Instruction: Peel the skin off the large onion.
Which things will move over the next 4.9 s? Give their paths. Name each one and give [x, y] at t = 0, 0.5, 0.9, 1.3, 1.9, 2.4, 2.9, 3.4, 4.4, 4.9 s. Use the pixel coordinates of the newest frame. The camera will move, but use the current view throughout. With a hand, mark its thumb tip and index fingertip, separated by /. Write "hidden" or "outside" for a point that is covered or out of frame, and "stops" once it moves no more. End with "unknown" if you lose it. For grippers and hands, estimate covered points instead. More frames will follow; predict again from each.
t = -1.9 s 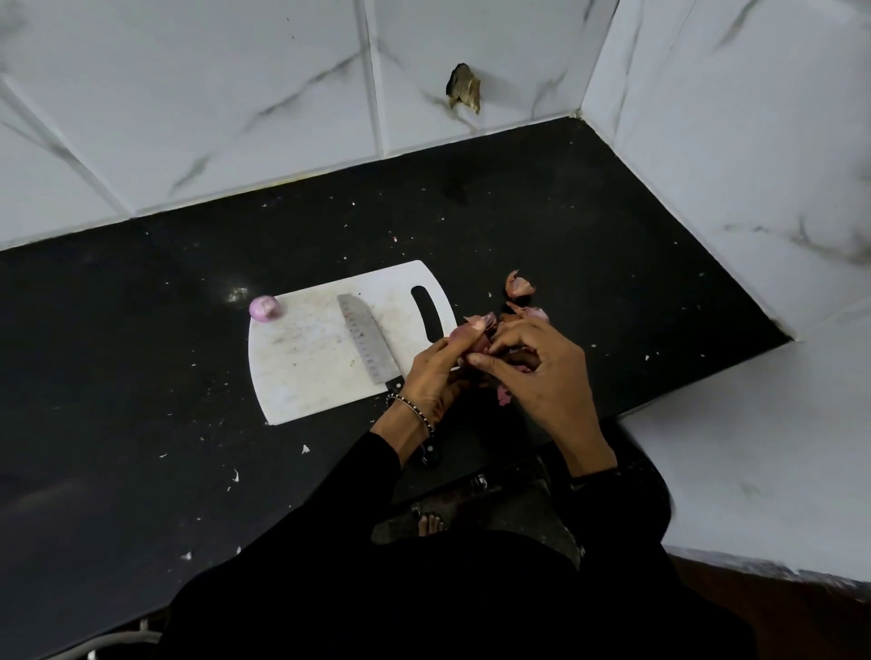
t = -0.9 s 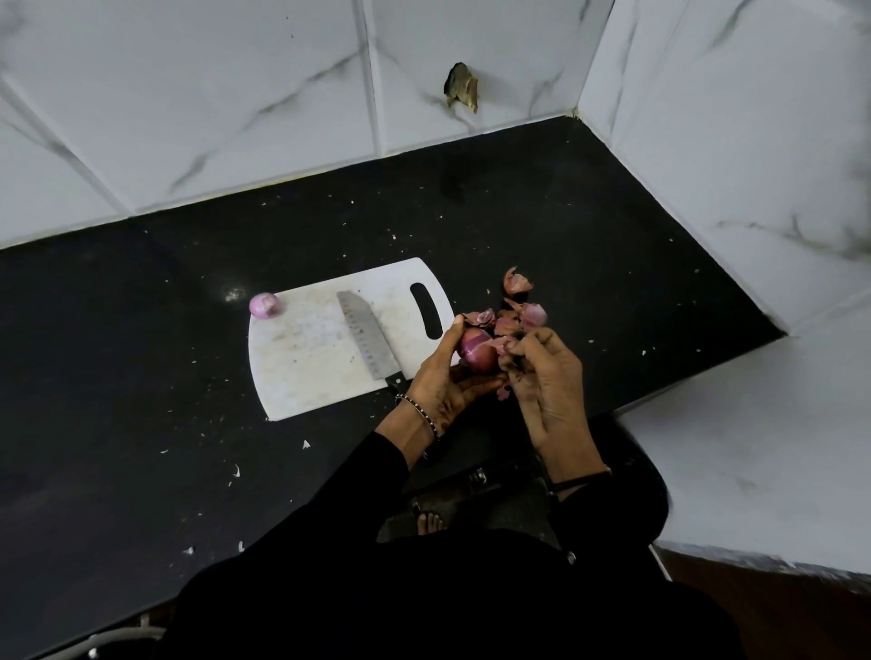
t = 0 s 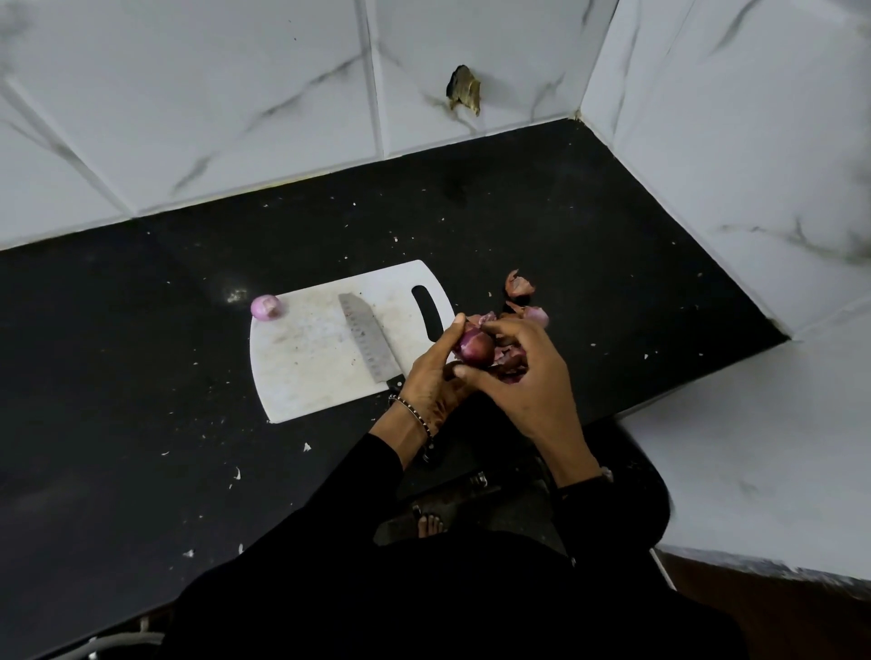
left hand: [471, 319]/[490, 333] [478, 326]/[483, 345] [472, 326]/[479, 351] [474, 330]/[481, 350] [477, 331]/[478, 360] [476, 331]/[471, 364] [477, 328]/[471, 358] [475, 334]/[469, 366] [471, 332]/[455, 356] [485, 340]/[472, 355]
right hand: [460, 367]/[482, 328] [462, 368]/[489, 344] [465, 368]/[488, 347] [479, 354]/[482, 344] [491, 353]/[496, 344] [484, 354]/[491, 349] [480, 360]/[487, 352] [471, 367]/[479, 358] [478, 356]/[480, 352] [511, 343]/[523, 342]

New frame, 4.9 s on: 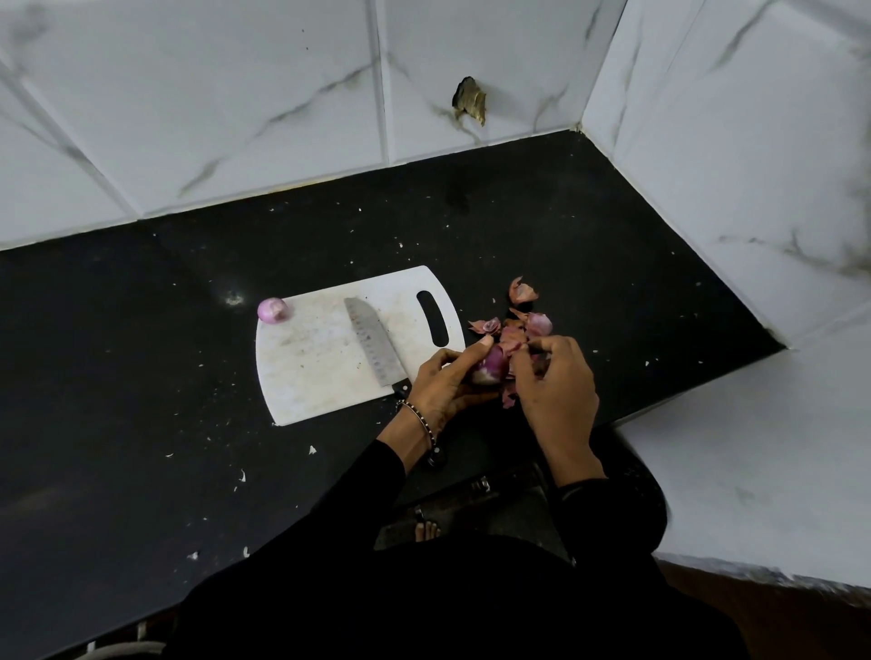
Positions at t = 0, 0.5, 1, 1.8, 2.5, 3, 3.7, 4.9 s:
large red onion: [487, 365] [484, 355] [477, 357] [479, 362] [473, 356] [475, 356] [474, 352] [454, 352]
left hand: [492, 345]/[478, 359] [482, 335]/[490, 340] [477, 332]/[492, 340] [483, 334]/[500, 347] [467, 327]/[484, 354] [466, 327]/[485, 355] [469, 328]/[486, 356] [446, 329]/[476, 360]
right hand: [517, 348]/[528, 348] [525, 355]/[534, 346] [512, 349]/[496, 337] [501, 360]/[497, 360] [513, 358]/[507, 373] [530, 348]/[533, 341] [502, 349]/[500, 342] [520, 347]/[529, 339]

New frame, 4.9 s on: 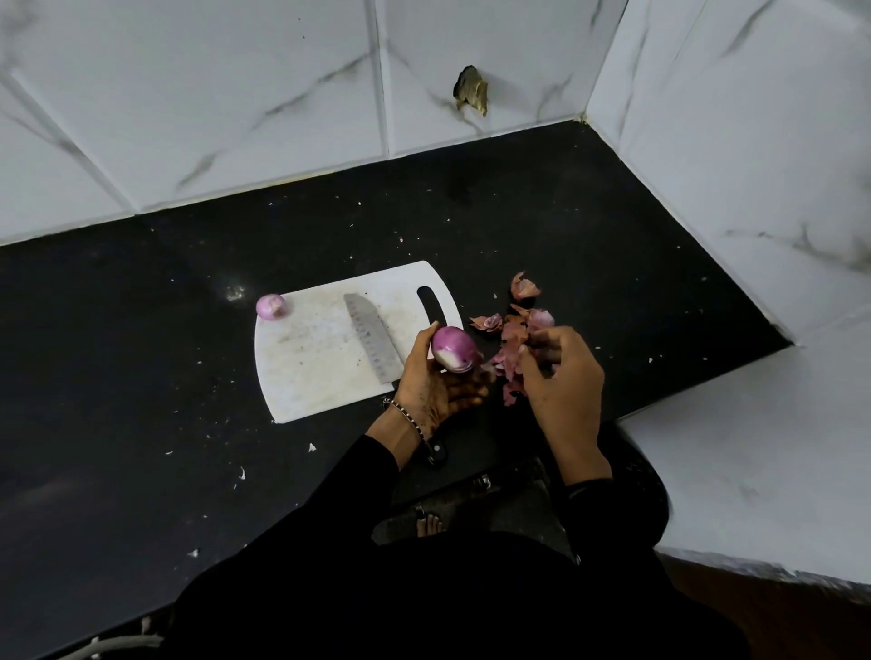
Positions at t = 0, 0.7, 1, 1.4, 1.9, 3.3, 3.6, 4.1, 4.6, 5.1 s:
large red onion: [455, 350] [467, 343] [467, 336] [460, 343] [464, 344] [445, 354] [450, 360] [457, 360] [465, 356] [467, 359]
left hand: [446, 326]/[477, 357] [461, 315]/[490, 341] [457, 312]/[472, 327] [453, 310]/[488, 330] [468, 315]/[484, 326] [446, 320]/[476, 322] [449, 325]/[480, 331] [450, 323]/[470, 345] [461, 324]/[488, 348] [465, 325]/[495, 354]
right hand: [522, 345]/[530, 337] [508, 338]/[507, 331] [492, 347]/[503, 332] [474, 356]/[491, 332] [490, 349]/[491, 338] [469, 369]/[481, 341] [454, 379]/[469, 342] [482, 351]/[482, 338] stops

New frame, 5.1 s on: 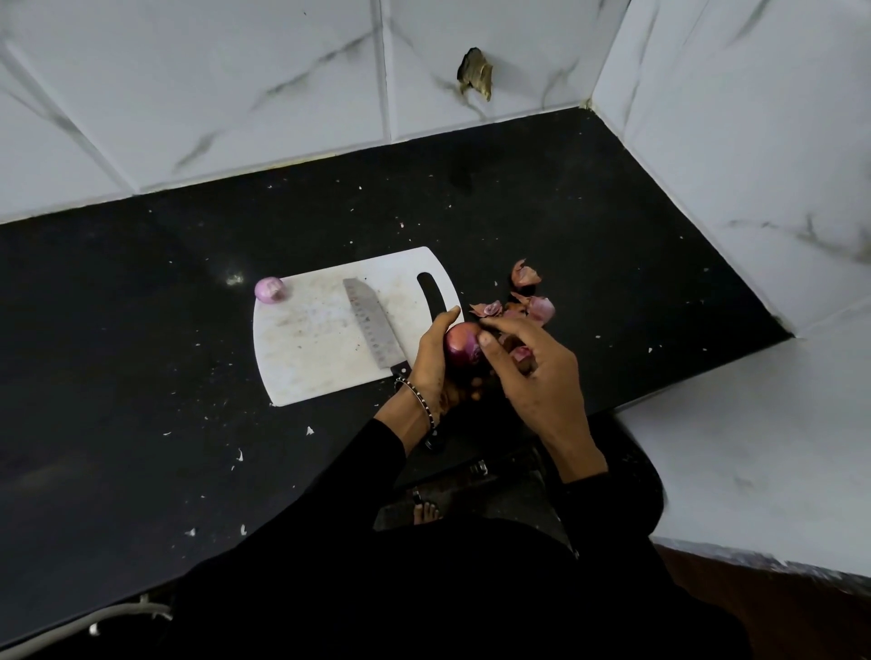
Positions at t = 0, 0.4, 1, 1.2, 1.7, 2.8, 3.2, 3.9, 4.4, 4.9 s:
large red onion: [467, 344] [469, 346] [468, 352] [465, 354] [464, 352] [454, 343] [451, 348] [450, 359] [472, 351] [462, 343]
left hand: [465, 310]/[494, 339] [466, 308]/[496, 361] [468, 319]/[477, 369] [465, 317]/[478, 369] [462, 314]/[471, 361] [454, 308]/[482, 344] [450, 312]/[474, 354] [461, 326]/[472, 375] [474, 316]/[481, 348] [456, 303]/[472, 340]
right hand: [486, 335]/[482, 317] [492, 332]/[488, 320] [483, 351]/[487, 343] [492, 342]/[487, 332] [483, 351]/[482, 339] [477, 342]/[484, 329] [479, 344]/[480, 337] [501, 342]/[500, 340] [512, 326]/[515, 327] [523, 321]/[524, 320]

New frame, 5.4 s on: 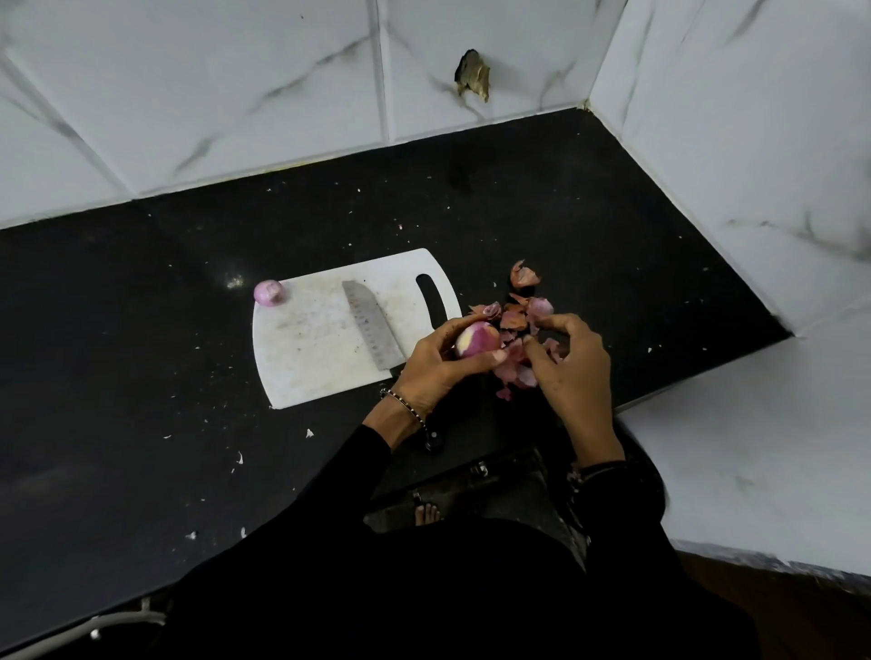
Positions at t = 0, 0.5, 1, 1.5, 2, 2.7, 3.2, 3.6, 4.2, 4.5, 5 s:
left hand: [499, 359]/[490, 325] [498, 381]/[492, 319] [495, 384]/[490, 329] [502, 377]/[494, 320] [509, 375]/[497, 336] [502, 375]/[493, 343] [491, 347]/[485, 341] [483, 333]/[486, 342] [481, 327]/[478, 335] [483, 331]/[480, 334] [488, 331]/[477, 329]
right hand: [526, 338]/[537, 321] [479, 357]/[500, 326] [483, 353]/[503, 347] [509, 338]/[506, 322] [512, 339]/[505, 349] [502, 346]/[500, 330] [511, 326]/[508, 324] [517, 328]/[505, 322] [495, 329]/[495, 311] [515, 317]/[510, 309] [512, 322]/[502, 312]

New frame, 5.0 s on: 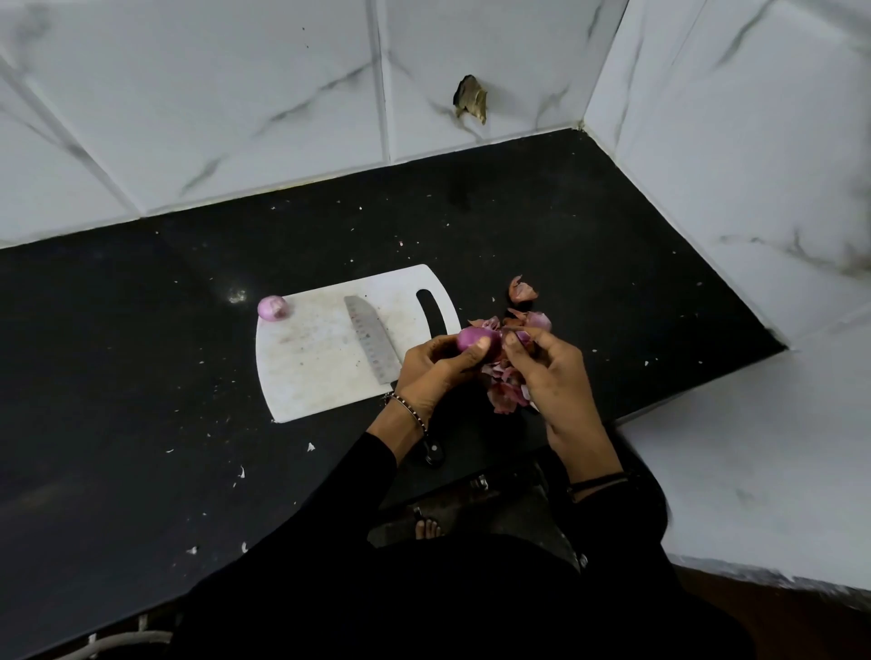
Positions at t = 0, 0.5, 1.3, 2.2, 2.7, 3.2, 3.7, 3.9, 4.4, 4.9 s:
large red onion: [478, 344] [475, 340] [487, 347] [472, 322] [468, 338] [486, 356] [482, 358] [476, 356] [482, 357] [483, 354]
left hand: [486, 345]/[477, 343] [478, 334]/[482, 350] [496, 338]/[495, 353] [462, 314]/[478, 326] [459, 309]/[479, 331] [488, 324]/[504, 339] [487, 323]/[509, 333] [480, 321]/[501, 336] [475, 313]/[507, 351] [500, 346]/[499, 351]
right hand: [510, 336]/[501, 327] [507, 341]/[494, 334] [514, 348]/[494, 347] [535, 335]/[531, 327] [512, 333]/[522, 320] [510, 317]/[506, 317] [492, 336]/[496, 325] [490, 338]/[491, 329] [495, 350]/[494, 349] [507, 344]/[505, 343]

